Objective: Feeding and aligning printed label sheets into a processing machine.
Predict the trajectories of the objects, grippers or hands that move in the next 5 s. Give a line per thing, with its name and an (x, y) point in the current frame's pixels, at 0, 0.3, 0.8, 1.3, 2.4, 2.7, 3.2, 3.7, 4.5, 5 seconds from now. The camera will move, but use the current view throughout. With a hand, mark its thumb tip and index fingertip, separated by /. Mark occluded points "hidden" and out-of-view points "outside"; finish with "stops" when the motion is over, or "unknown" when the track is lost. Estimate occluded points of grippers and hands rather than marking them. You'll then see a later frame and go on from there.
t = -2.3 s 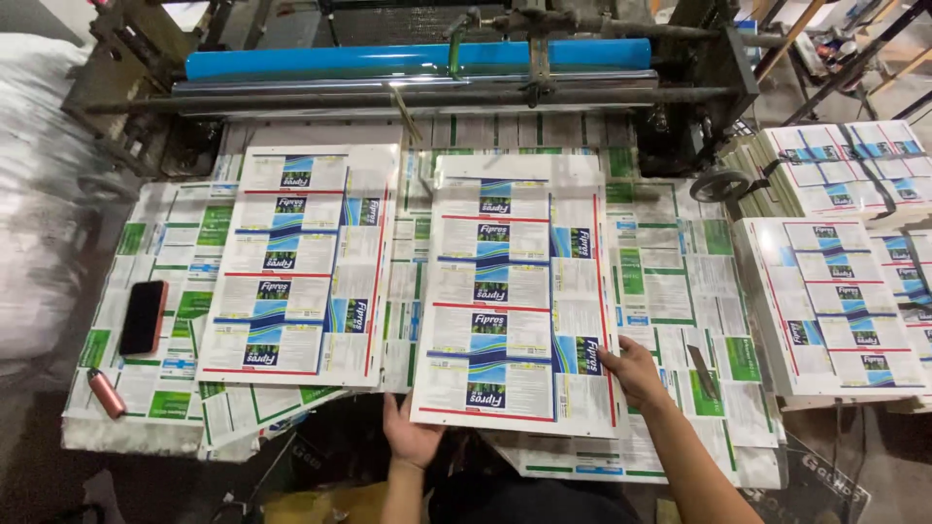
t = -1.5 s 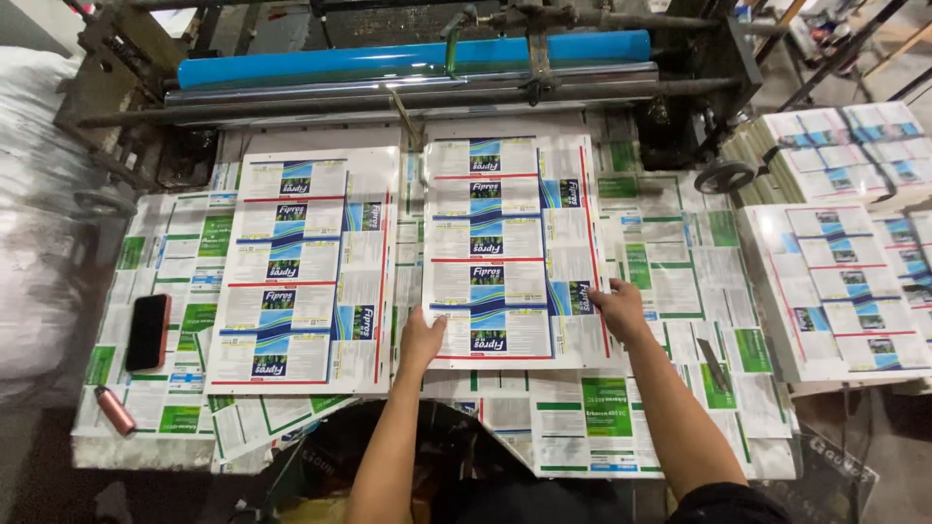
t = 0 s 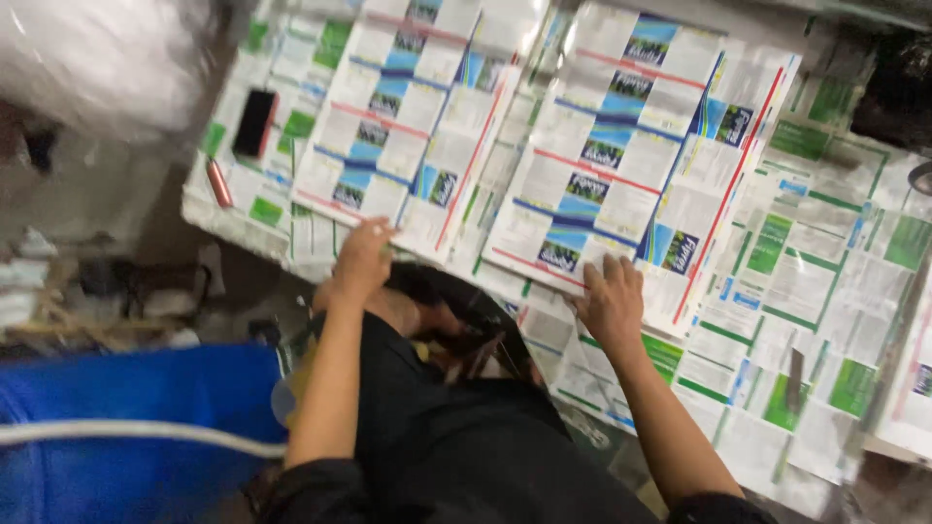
printed label sheet: (638, 160) (634, 166) (603, 146) (625, 112) outside stops
printed label sheet: (415, 109) (415, 109) (415, 109) (415, 109) (330, 103) (314, 88) (319, 63) outside stops
printed label sheet: hidden hidden hidden hidden (587, 194) (587, 194) (587, 194) (585, 201) (545, 202) (582, 169)
left hand: (387, 253)/(397, 230) (397, 266)/(404, 236) (391, 242)/(393, 220) (385, 260)/(387, 239) (391, 218)/(404, 205) (397, 200)/(407, 188) (402, 158)/(422, 147) (411, 243)/(415, 218) (382, 265)/(389, 241) (380, 268)/(385, 242)
right hand: (570, 299)/(588, 264) (581, 294)/(588, 280) (594, 285)/(588, 255) (611, 251)/(607, 223) (557, 330)/(574, 304) (551, 334)/(568, 309) (522, 332)/(544, 295) (549, 309)/(555, 289) (544, 317)/(551, 298) (568, 292)/(563, 258)

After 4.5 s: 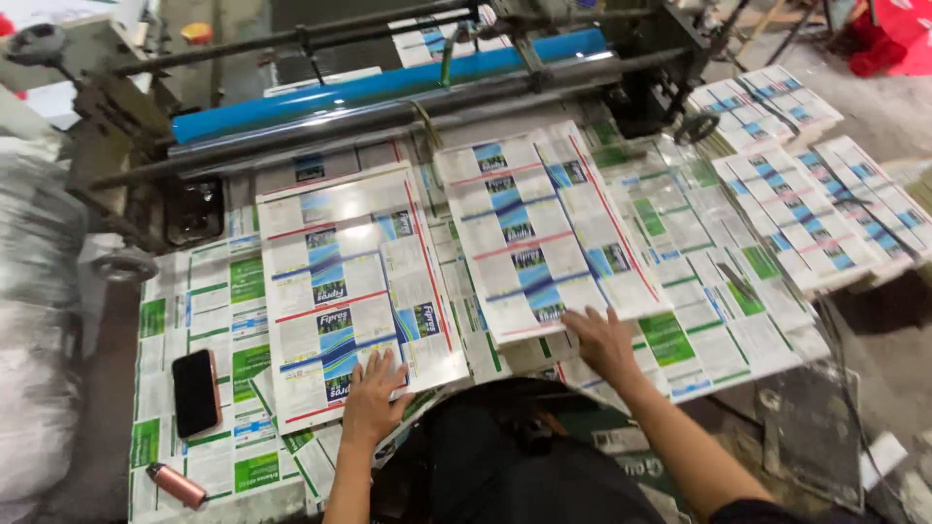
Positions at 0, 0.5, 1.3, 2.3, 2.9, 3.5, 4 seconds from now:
printed label sheet: (548, 229) (559, 195) (551, 149) outside stops
printed label sheet: (357, 291) (357, 291) (362, 282) (350, 245) (349, 208) (348, 171) (348, 171)
printed label sheet: hidden (622, 261) (622, 261) (622, 261) (622, 261) (562, 202) (567, 215)
left hand: (411, 392)/(405, 365) (411, 395)/(403, 369) (400, 377)/(404, 365) (403, 332)/(408, 325) (393, 278)/(398, 269) (417, 395)/(404, 375) (415, 394)/(406, 375)
right hand: (573, 333)/(568, 317) (571, 308)/(551, 286) (554, 256)/(536, 234) (560, 268)/(561, 246) (557, 344)/(562, 306) (566, 326)/(560, 309) (565, 327)/(577, 322)

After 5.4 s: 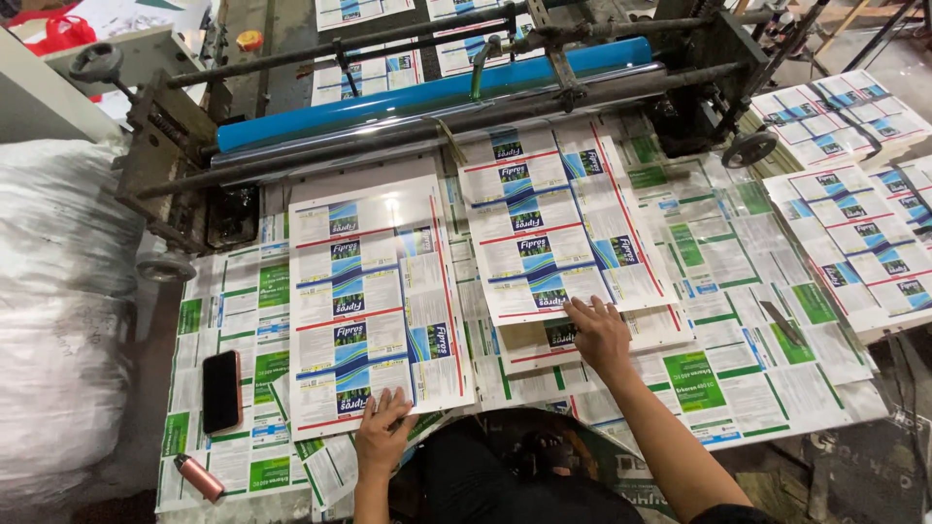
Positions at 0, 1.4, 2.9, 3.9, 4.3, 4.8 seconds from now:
printed label sheet: (561, 218) (464, 41) (464, 41) (464, 41) (464, 41) hidden
printed label sheet: (374, 301) (352, 292) (354, 64) stops
printed label sheet: (590, 338) (590, 338) (590, 338) (573, 249) (562, 225) (562, 225)
left hand: (416, 415)/(410, 402) (387, 386)/(392, 374) (426, 408)/(418, 390) (418, 413)/(413, 402) (414, 419)/(410, 407) (413, 423)/(409, 410)
right hand: (586, 323)/(566, 302) (571, 291)/(565, 277) (575, 363)/(572, 336) (590, 364)/(575, 353) (578, 335)/(560, 318) (574, 329)/(555, 307)

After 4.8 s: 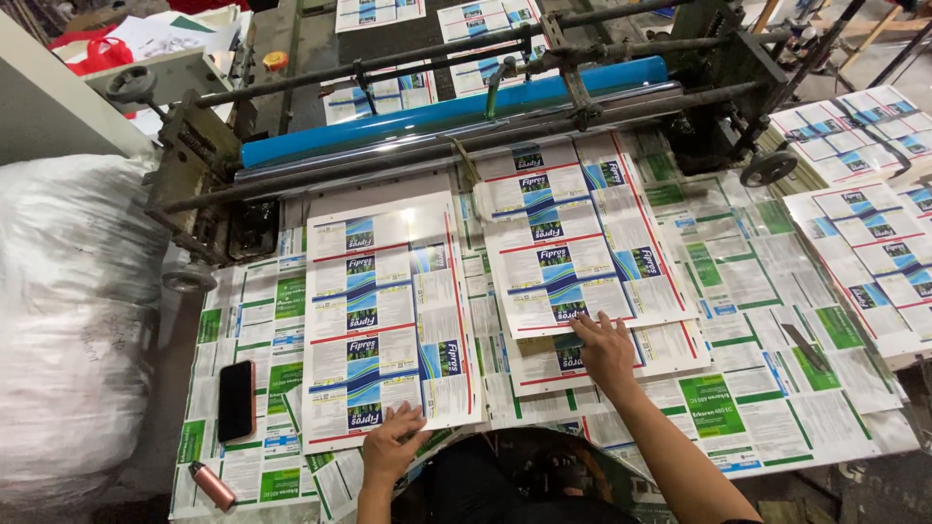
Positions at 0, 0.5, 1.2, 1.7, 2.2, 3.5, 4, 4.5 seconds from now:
printed label sheet: (580, 236) (577, 232) (565, 201) (499, 67) stops
printed label sheet: (389, 316) (389, 316) (389, 316) (388, 307) (381, 302) (360, 71) stops
printed label sheet: (609, 358) (609, 358) (609, 358) (609, 358) (609, 358) (609, 358) (584, 250) (585, 264)
left hand: (427, 430)/(424, 417) (427, 430)/(423, 416) (426, 425)/(422, 414) (401, 403)/(405, 393) (416, 386)/(425, 375) (435, 404)/(420, 377) (423, 427)/(422, 409) (430, 431)/(424, 407)
right hand: (591, 340)/(572, 318) (589, 331)/(572, 312) (580, 298)/(562, 277) (576, 296)/(572, 276) (576, 297)/(573, 280) (577, 372)/(579, 336) (610, 351)/(598, 348) (602, 377)/(581, 362)

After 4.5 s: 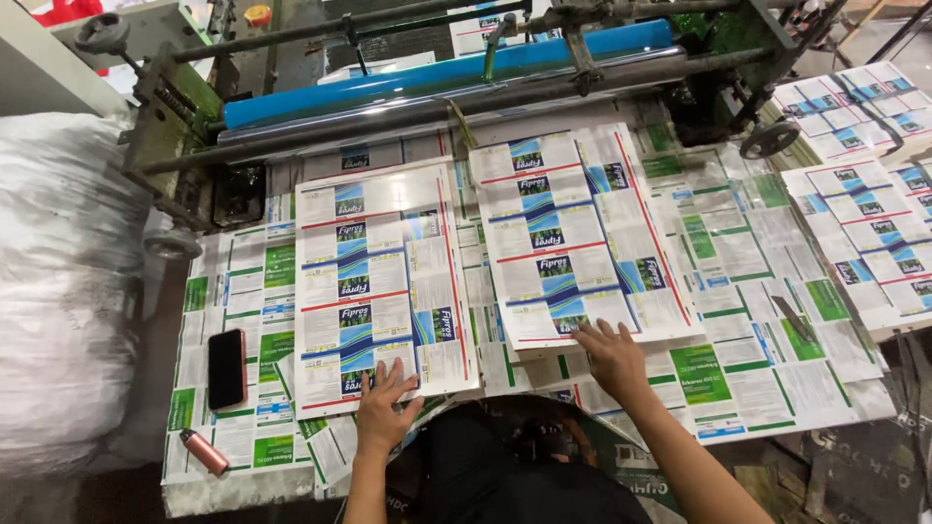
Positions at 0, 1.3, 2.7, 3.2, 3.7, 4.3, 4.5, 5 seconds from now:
printed label sheet: (582, 233) (561, 175) (490, 34) (490, 34) (490, 34) (490, 34) hidden hidden
printed label sheet: (382, 284) (378, 291) (370, 243) (366, 215) (376, 39) stops
printed label sheet: (577, 237) (577, 237) (577, 237) (577, 237) (577, 237) (580, 226) (581, 239) (574, 205)
left hand: (423, 398)/(417, 376) (413, 394)/(414, 380) (399, 319)/(406, 313) (411, 298)/(405, 284) (432, 389)/(419, 361) (416, 387)/(418, 368) (419, 388)/(416, 366) (427, 390)/(416, 357)
right hand: (594, 346)/(575, 332) (574, 275)/(563, 249) (575, 264)/(574, 251) (571, 271)/(574, 258) (575, 349)/(572, 309) (596, 307)/(585, 294) (593, 358)/(574, 338) (578, 322)/(561, 292)

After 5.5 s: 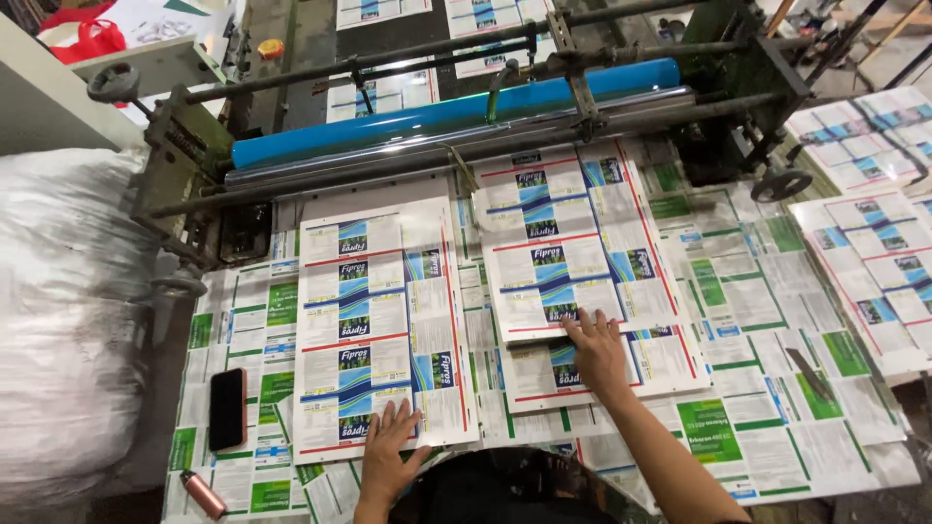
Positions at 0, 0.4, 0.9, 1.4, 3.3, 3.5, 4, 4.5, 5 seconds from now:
printed label sheet: (574, 239) (580, 238) (468, 77) stops
printed label sheet: (382, 327) (382, 327) (397, 337) (378, 315) (367, 90) stops
printed label sheet: (604, 367) (604, 367) (604, 367) (604, 367) (600, 263) (592, 271) (580, 238) (571, 231) (564, 211)
left hand: (428, 444)/(417, 408) (432, 450)/(424, 409) (418, 420)/(422, 407) (412, 417)/(421, 405) unknown
right hand: (584, 342)/(563, 315) (585, 318)/(568, 297) (591, 302)/(589, 283) (582, 342)/(588, 313) (610, 377)/(590, 361) (605, 397)/(580, 378) (581, 349)/(564, 327) (578, 331)/(559, 311) (571, 298)/(558, 280)

